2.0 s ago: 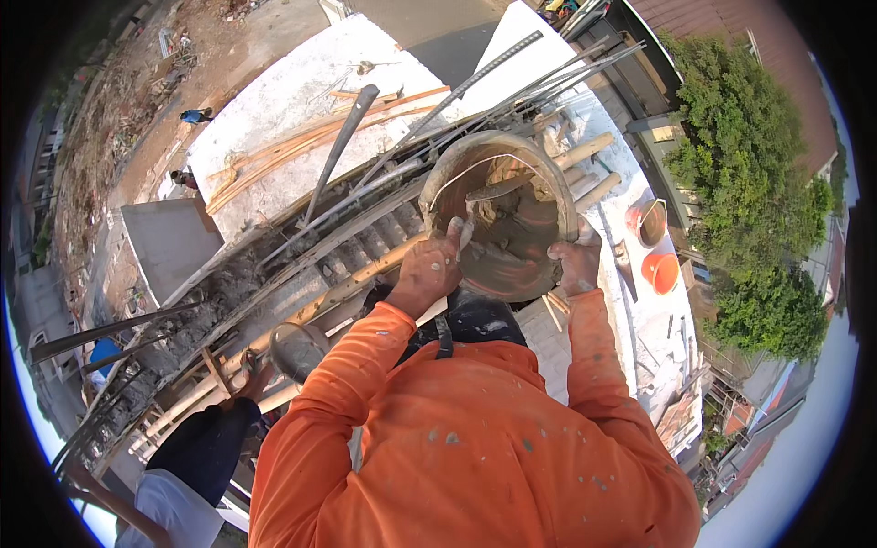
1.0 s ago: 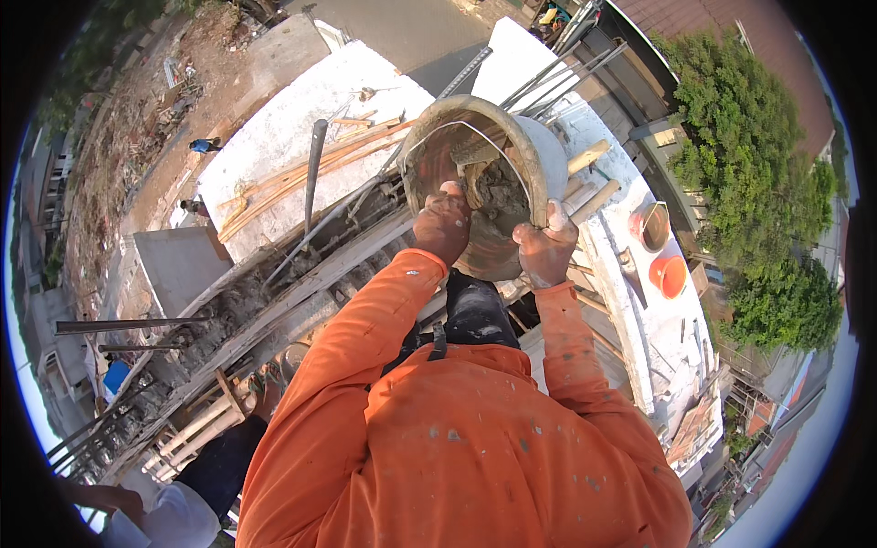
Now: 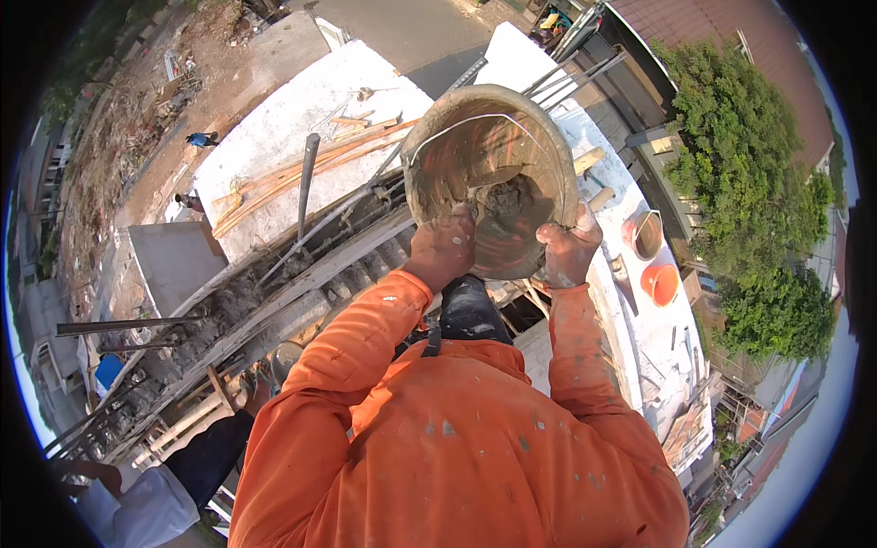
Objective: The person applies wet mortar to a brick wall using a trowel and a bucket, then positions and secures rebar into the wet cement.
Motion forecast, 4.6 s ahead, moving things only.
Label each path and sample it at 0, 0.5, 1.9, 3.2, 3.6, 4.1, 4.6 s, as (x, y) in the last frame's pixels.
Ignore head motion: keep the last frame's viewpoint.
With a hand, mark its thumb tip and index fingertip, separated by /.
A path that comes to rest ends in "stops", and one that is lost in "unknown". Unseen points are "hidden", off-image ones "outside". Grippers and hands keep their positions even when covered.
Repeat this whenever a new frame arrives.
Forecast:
metal trowel with wooden handle: (482, 184) (530, 161) (479, 154) (325, 274) (394, 250) (481, 220) (485, 231)
mortar-coated bucket with wire handle: (491, 182) (516, 190) (511, 182) (542, 215) (504, 203) stops
left hand: (470, 232)/(463, 217) (493, 232)/(486, 210) (469, 203)/(463, 191) (318, 300)/(314, 299) (381, 317)/(368, 288) (451, 263)/(452, 237) (454, 272)/(460, 243)
right hand: (551, 223)/(555, 200) (593, 238)/(594, 210) (563, 239)/(575, 234) (598, 224)/(606, 211) (553, 222)/(563, 195) (553, 234)/(561, 214) (548, 242)/(554, 220)

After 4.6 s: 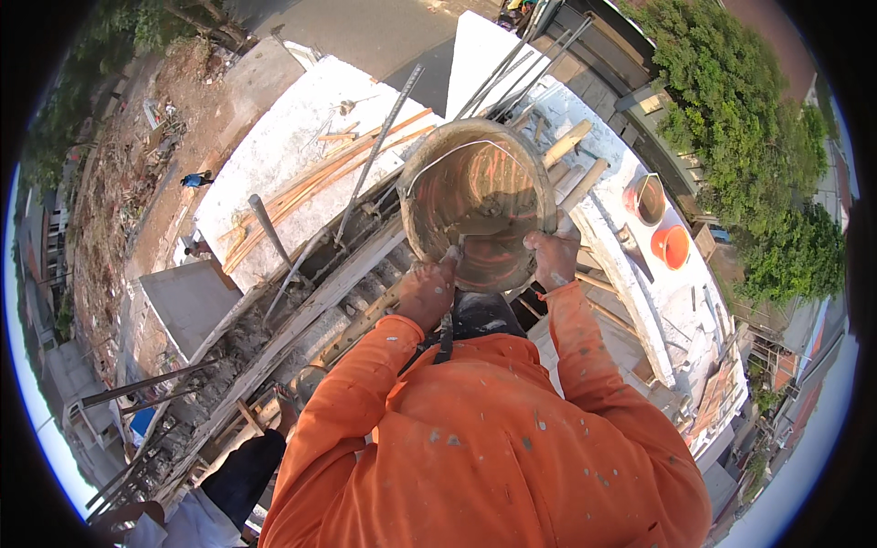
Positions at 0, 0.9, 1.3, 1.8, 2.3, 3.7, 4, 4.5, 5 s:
metal trowel with wooden handle: (471, 230) (441, 183) (476, 221) (502, 231) (308, 311) (350, 494) (468, 457) (533, 396) outside
mortar-coated bucket with wire handle: (478, 205) (474, 199) (475, 220) (480, 209) (502, 218) (382, 490) (476, 436) (548, 343) outside
left hand: (446, 278)/(449, 247) (438, 222)/(426, 191) (459, 262)/(461, 243) (465, 286)/(471, 265) (319, 326)/(308, 311) (399, 477)/(391, 484) (480, 423)/(484, 429) (539, 373)/(548, 374) outside
right hand: (533, 233)/(536, 209) (514, 233)/(519, 220) (522, 258)/(523, 247) (556, 252)/(562, 222) (551, 245)/(563, 221) (238, 346)/(225, 337) (181, 334)/(174, 294) (158, 347)/(145, 319) (163, 353)/(149, 321)

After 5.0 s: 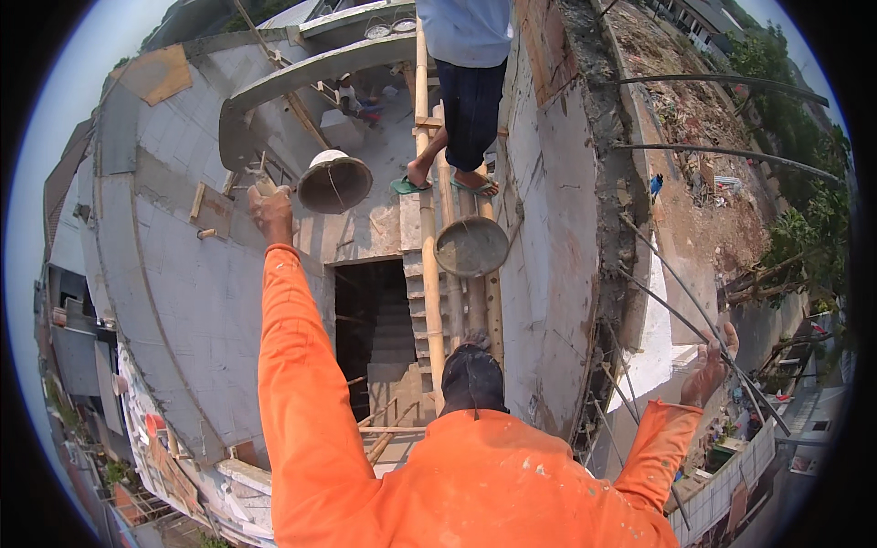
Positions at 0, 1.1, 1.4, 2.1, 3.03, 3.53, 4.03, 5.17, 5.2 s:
metal trowel with wooden handle: (265, 182) (427, 382) (411, 381) (426, 242) (468, 225) (515, 291) (541, 365) (588, 498) (604, 500)
pale mortar bucket with wire handle: (471, 247) (471, 247) (471, 247) (471, 247) (491, 255) (512, 336) (507, 399) (542, 500) (547, 507)
left hand: (284, 190)/(266, 189) (412, 422)/(402, 419) (403, 421)/(389, 415) (451, 259)/(452, 260) (489, 237)/(485, 246) (515, 317)/(517, 321) (515, 386)/(511, 386) (554, 505)/(561, 489) (566, 513)/(575, 498)
right hand: (717, 342)/(727, 327) (742, 362)/(742, 352) (743, 362)/(738, 358) (749, 410)/(741, 402) (759, 393)/(740, 401) (744, 377)/(728, 372) (552, 509)/(546, 506) (489, 494)/(490, 480) (499, 494)/(501, 480)

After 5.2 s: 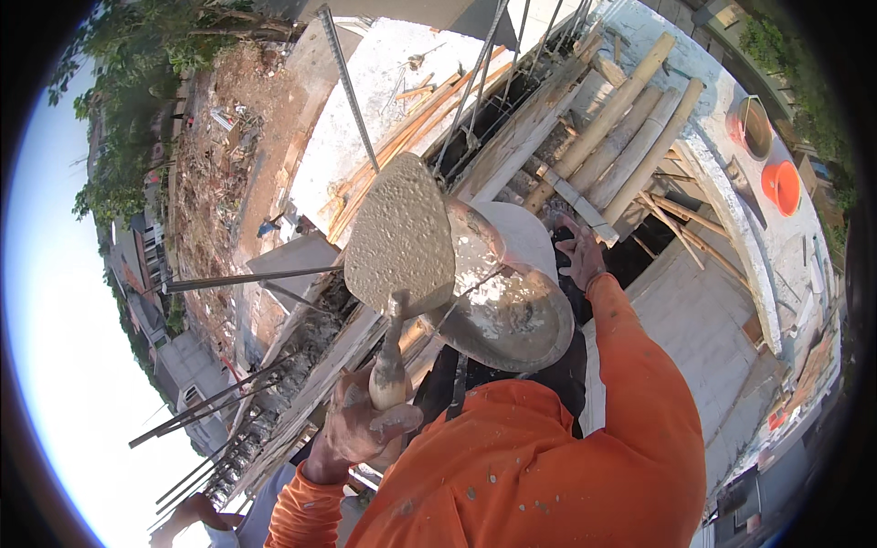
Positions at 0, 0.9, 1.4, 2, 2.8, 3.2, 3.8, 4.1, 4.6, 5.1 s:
metal trowel with wooden handle: (399, 258) (334, 285) (340, 245) (361, 270) (362, 271) (386, 281) (333, 333) (270, 350) (247, 350) (264, 385)
pale mortar bucket with wire handle: (499, 288) (383, 310) (373, 316) (368, 322) (360, 310) (364, 301) (370, 349) (360, 345) (351, 364) (360, 367)
left hand: (419, 417)/(404, 398) (361, 330)/(334, 305) (356, 330)/(334, 307) (359, 343)/(331, 312) (357, 354)/(334, 323) (363, 344)/(346, 319) (321, 358)/(302, 352) (307, 369)/(298, 371) (289, 380)/(281, 386) (292, 394)/(284, 398)
right hand: (580, 223)/(566, 224) (388, 297)/(387, 284) (374, 305)/(375, 292) (380, 321)/(383, 311) (400, 320)/(398, 307) (396, 308)/(393, 296) (415, 312)/(405, 312) (420, 327)/(407, 329) (428, 345)/(408, 351) (430, 352)/(419, 357)

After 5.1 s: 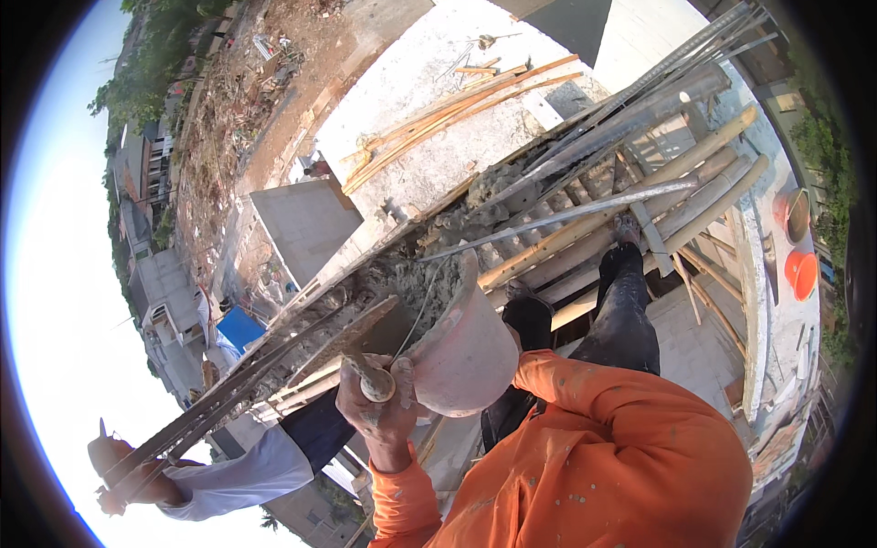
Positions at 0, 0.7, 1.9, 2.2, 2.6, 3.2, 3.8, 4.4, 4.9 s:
metal trowel with wooden handle: (351, 345) (343, 416) (484, 337) (487, 332) (484, 340) (467, 281) (441, 274) (431, 275) (437, 287)
pale mortar bucket with wire handle: (445, 337) (505, 352) (527, 309) stops
left hand: (399, 365)/(381, 368) (442, 461)/(423, 452) (512, 326)/(516, 319) (517, 327)/(515, 326) (526, 348)/(520, 347) (512, 328)/(486, 311) (458, 293)/(453, 286) (446, 281)/(445, 281) (453, 317)/(446, 302)
right hand: (490, 333)/(478, 336) (558, 244)/(555, 245) (535, 170)/(544, 168) (531, 166)/(535, 163) (530, 172)/(534, 164) (634, 217)/(596, 155) (770, 221)/(770, 215) (770, 226)/(768, 223) (761, 234)/(759, 234)

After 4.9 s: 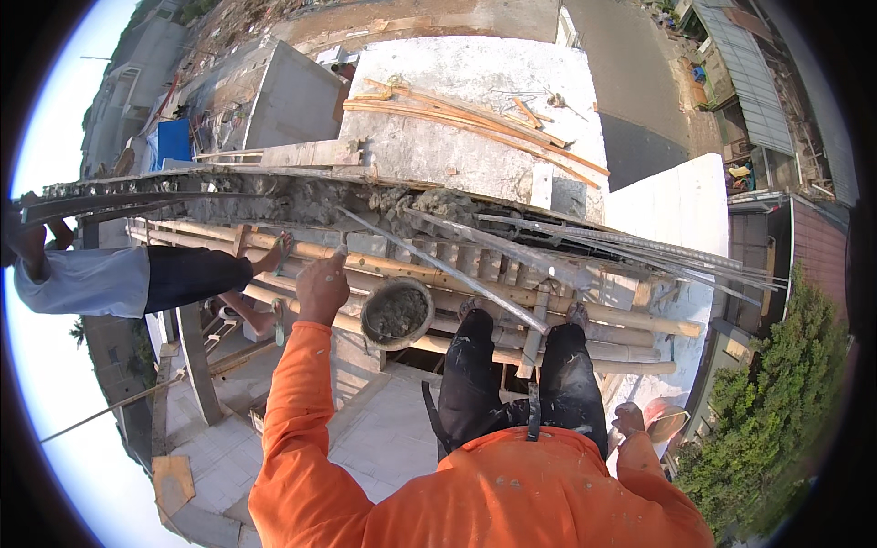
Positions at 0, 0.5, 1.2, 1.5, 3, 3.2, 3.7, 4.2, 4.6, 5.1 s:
metal trowel with wooden handle: (343, 240) (437, 222) (436, 228) (426, 226) (434, 244) (469, 240) (437, 229) (439, 221) (442, 226) (459, 226)
left hand: (335, 272)/(339, 256) (431, 244)/(431, 239) (425, 260)/(423, 255) (410, 270)/(409, 251) (408, 301)/(410, 290) (462, 266)/(462, 258) (422, 271)/(422, 261) (431, 251)/(427, 247) (425, 271)/(420, 266) (442, 276)/(437, 253)
right hand: (619, 410)/(618, 409) (619, 411)/(618, 408) (606, 435)/(605, 434) (607, 437)/(606, 436) (615, 379)/(614, 375) (618, 393)/(618, 389) (612, 409)/(609, 407) (616, 420)/(614, 418) (619, 413)/(617, 413) (621, 413)/(619, 412)

